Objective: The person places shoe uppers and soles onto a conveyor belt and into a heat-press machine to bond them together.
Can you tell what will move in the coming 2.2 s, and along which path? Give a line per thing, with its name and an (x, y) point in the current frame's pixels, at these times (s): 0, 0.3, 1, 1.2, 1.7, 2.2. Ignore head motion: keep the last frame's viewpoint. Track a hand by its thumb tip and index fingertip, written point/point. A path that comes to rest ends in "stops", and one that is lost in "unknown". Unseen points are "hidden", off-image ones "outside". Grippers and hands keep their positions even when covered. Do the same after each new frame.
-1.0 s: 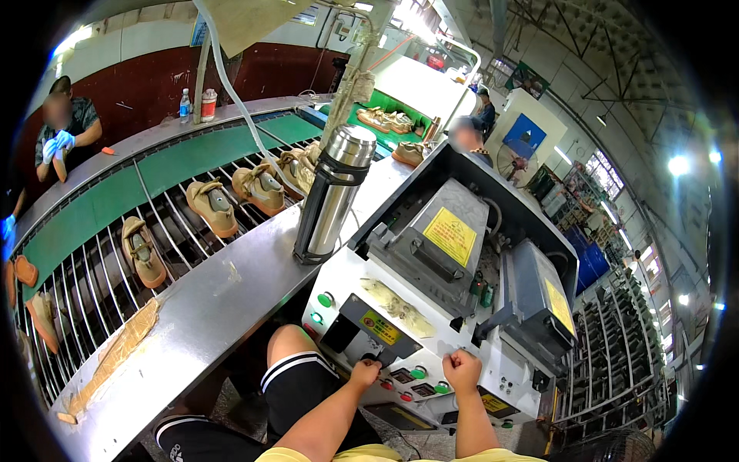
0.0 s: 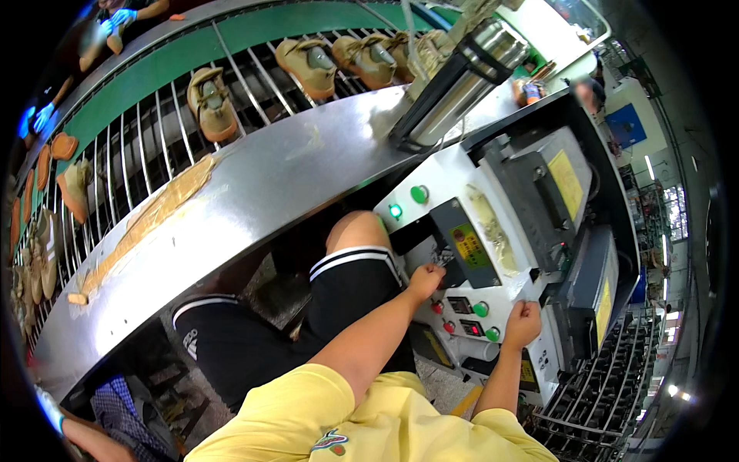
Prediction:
tan shoe with brown rubber sole: hidden hidden (527, 189) (527, 189) (538, 174) (543, 175)
left hand: (443, 269)/(442, 275) (441, 265)/(441, 271) (438, 265)/(438, 270) (437, 266)/(437, 270) (430, 253)/(431, 258) (439, 249)/(441, 259)
right hand: (523, 303)/(522, 313) (526, 299)/(525, 310) (525, 301)/(526, 311) (525, 299)/(525, 302) (552, 160)/(573, 172) (546, 168)/(581, 190)

